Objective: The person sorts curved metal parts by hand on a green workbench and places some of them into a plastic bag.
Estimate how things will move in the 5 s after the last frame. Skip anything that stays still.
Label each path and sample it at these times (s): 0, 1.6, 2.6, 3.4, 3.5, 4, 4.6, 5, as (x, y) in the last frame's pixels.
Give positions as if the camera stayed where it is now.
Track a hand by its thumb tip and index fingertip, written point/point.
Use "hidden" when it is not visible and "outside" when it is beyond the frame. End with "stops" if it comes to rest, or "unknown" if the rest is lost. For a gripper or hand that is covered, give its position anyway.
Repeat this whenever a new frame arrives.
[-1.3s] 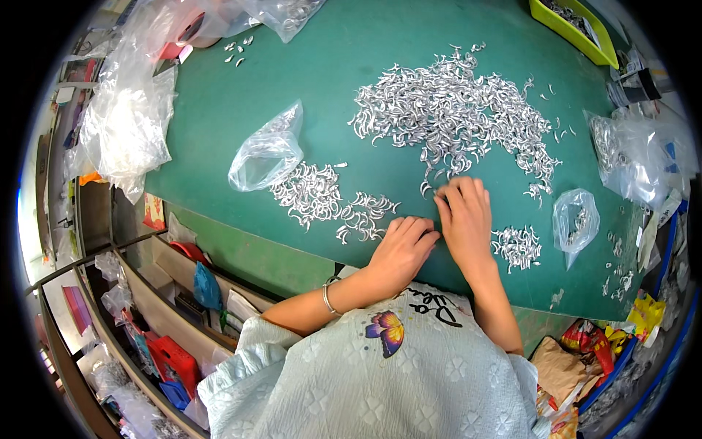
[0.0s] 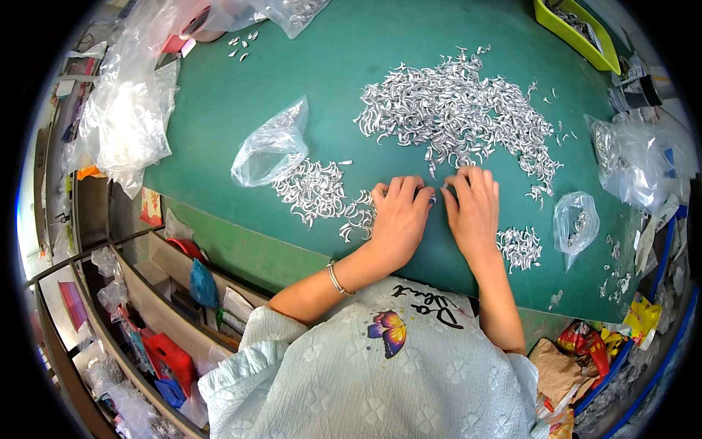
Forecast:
left hand: (425, 207)/(431, 188) (407, 227)/(413, 220) (424, 241)/(428, 232) (413, 237)/(423, 226) (414, 236)/(422, 227) (405, 233)/(413, 222) (419, 247)/(425, 231) (435, 239)/(453, 220)
right hand: (448, 192)/(451, 184) (517, 257)/(522, 253) (489, 246)/(492, 235) (489, 248)/(493, 243) (492, 247)/(497, 242) (491, 244)/(495, 240) (458, 232)/(460, 227) (536, 251)/(540, 228)

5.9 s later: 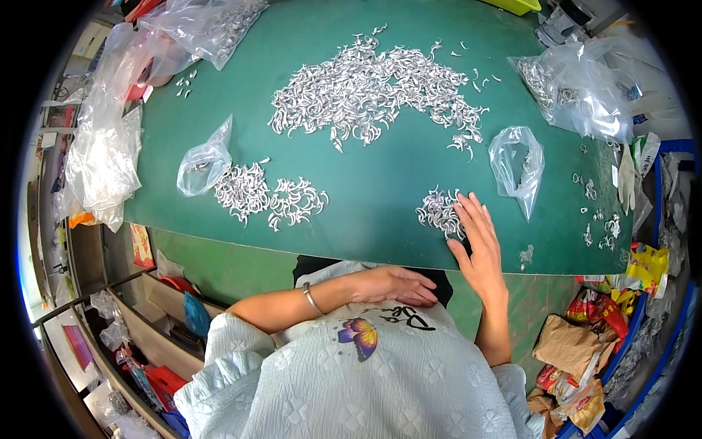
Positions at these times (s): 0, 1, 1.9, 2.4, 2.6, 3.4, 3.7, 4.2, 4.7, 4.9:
bunch of curved metal parts: (441, 212) (433, 225) (430, 217) (429, 220) (409, 270) (411, 272) (415, 272) (407, 273) (416, 273) (414, 272)
left hand: (420, 285)/(434, 285) (425, 236)/(458, 251) (414, 237)/(439, 246) (410, 240)/(434, 249) (412, 244)/(435, 253) (409, 237)/(435, 246) (413, 236)/(438, 248) (412, 245)/(434, 255) (413, 235)/(438, 246) (412, 236)/(435, 246)
right hand: (448, 238)/(457, 205) (433, 277)/(438, 247) (430, 259)/(435, 240) (418, 276)/(422, 253) (412, 290)/(409, 267) (417, 268)/(421, 237) (418, 274)/(425, 242) (410, 290)/(410, 267) (429, 233)/(430, 214) (417, 234)/(423, 210)

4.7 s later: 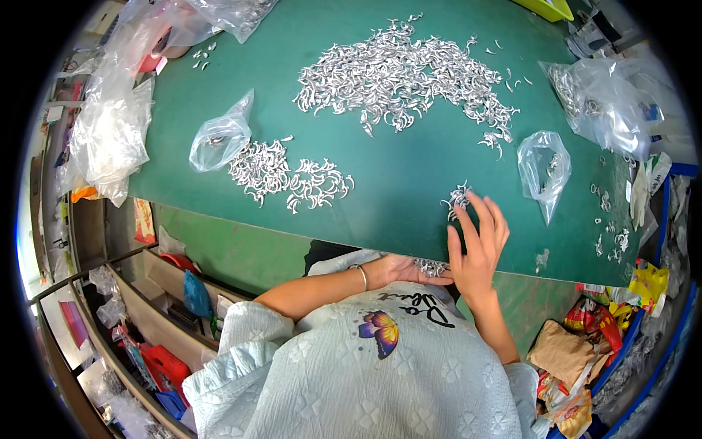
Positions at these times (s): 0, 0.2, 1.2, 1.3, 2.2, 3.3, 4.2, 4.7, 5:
bunch of curved metal parts: (432, 268) (429, 267) (428, 266) (431, 266) hidden (428, 264) (362, 273) (524, 176) (542, 179)
left hand: (431, 230)/(455, 243) (429, 230)/(451, 243) (429, 231)/(448, 244) (430, 231)/(451, 242) (417, 245)/(432, 254) (424, 231)/(447, 246) (377, 255)/(382, 266) (528, 159)/(537, 164) (550, 156)/(558, 163)
right hand: (451, 230)/(455, 210) (438, 229)/(447, 205) (434, 241)/(445, 212) (444, 238)/(456, 212) (407, 258)/(418, 214) (428, 273)/(426, 235) (552, 180)/(566, 170) (554, 191)/(563, 175) (552, 193)/(559, 175)

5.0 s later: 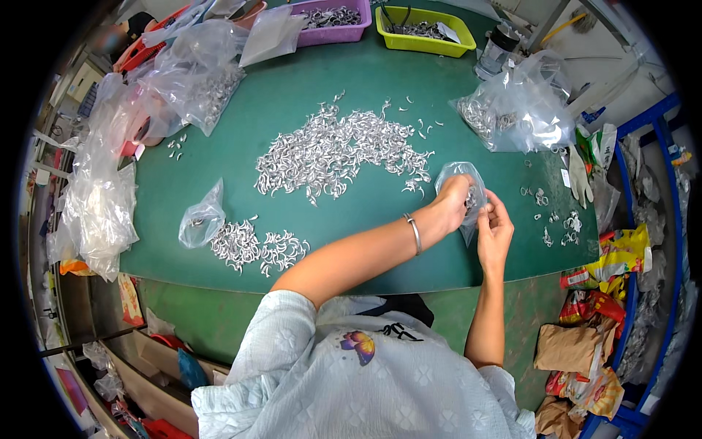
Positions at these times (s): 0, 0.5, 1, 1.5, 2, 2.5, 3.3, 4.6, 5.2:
bunch of curved metal parts: (282, 250) (282, 250) (282, 250) (280, 249) (275, 256) (290, 273) (307, 297) (321, 309) (224, 238)
small clear plastic bag: (465, 192) (461, 192) (446, 195) stops
left hand: (471, 179)/(480, 182) (473, 233)/(478, 213) (507, 419)/(513, 419) (348, 435)/(372, 419) (314, 312)/(328, 315) (304, 273)/(331, 274) (313, 281)/(332, 285) (320, 292)/(335, 297) (207, 234)/(212, 220)
right hand: (480, 209)/(483, 191) (480, 211)/(487, 191) (351, 250)/(358, 213) (293, 268)/(305, 223) (300, 267)/(286, 242) (323, 310)/(307, 293) (322, 321)/(302, 314) (307, 298)/(296, 292) (306, 275)/(295, 270)

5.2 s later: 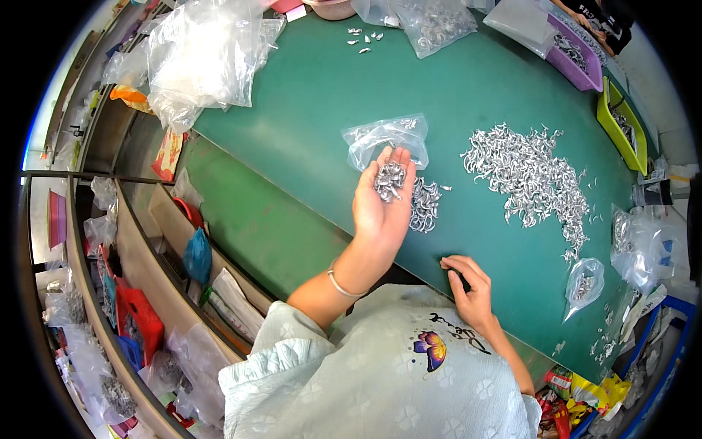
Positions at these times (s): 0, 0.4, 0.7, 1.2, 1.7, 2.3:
bunch of curved metal parts: (389, 180) (382, 166) (388, 152) (381, 137) stops
bunch of curved metal parts: (423, 204) (423, 204) (423, 204) (423, 204) (409, 207) (415, 281)
left hand: (372, 162)/(387, 150) (364, 156)/(368, 145) (385, 139)/(371, 116) (381, 142)/(375, 123) (394, 296)/(407, 303) (410, 249)/(434, 270)
right hand: (450, 273)/(445, 262) (450, 249)/(443, 234) (448, 251)/(443, 240) (453, 238)/(448, 220) (435, 247)/(435, 221) (415, 311)/(407, 288)

